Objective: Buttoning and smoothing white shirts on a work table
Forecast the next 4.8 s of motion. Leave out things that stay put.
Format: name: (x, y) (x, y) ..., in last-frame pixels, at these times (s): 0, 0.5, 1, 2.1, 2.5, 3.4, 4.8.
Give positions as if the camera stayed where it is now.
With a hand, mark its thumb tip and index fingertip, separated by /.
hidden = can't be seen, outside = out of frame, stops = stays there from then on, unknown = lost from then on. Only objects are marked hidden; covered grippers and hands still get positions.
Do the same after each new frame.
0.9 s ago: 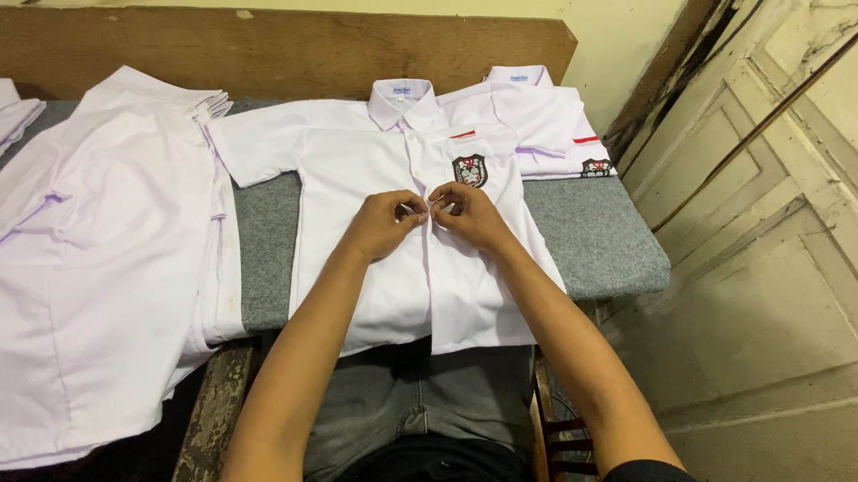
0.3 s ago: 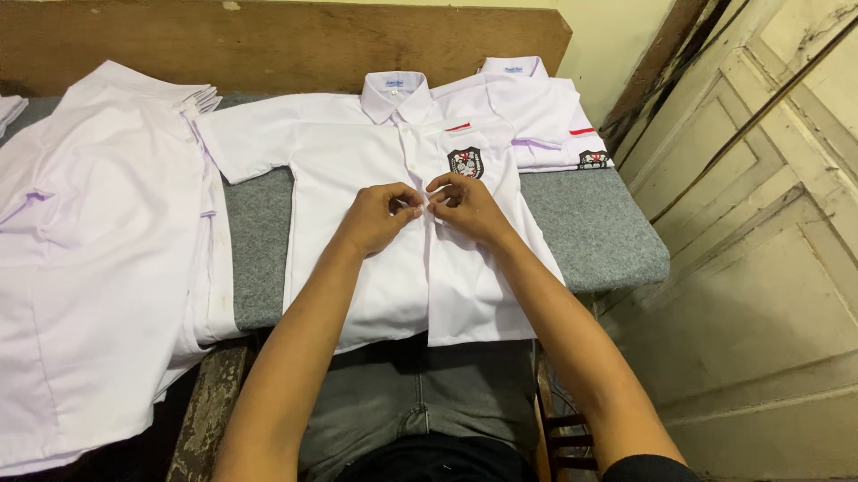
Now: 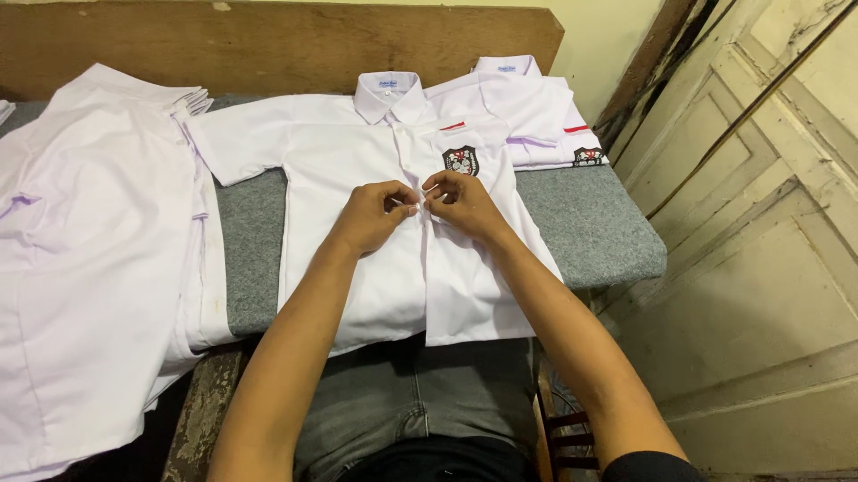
right hand: (427, 208)/(421, 188) (427, 212)/(420, 188) (432, 198)/(429, 198) (427, 205)/(420, 204) stops

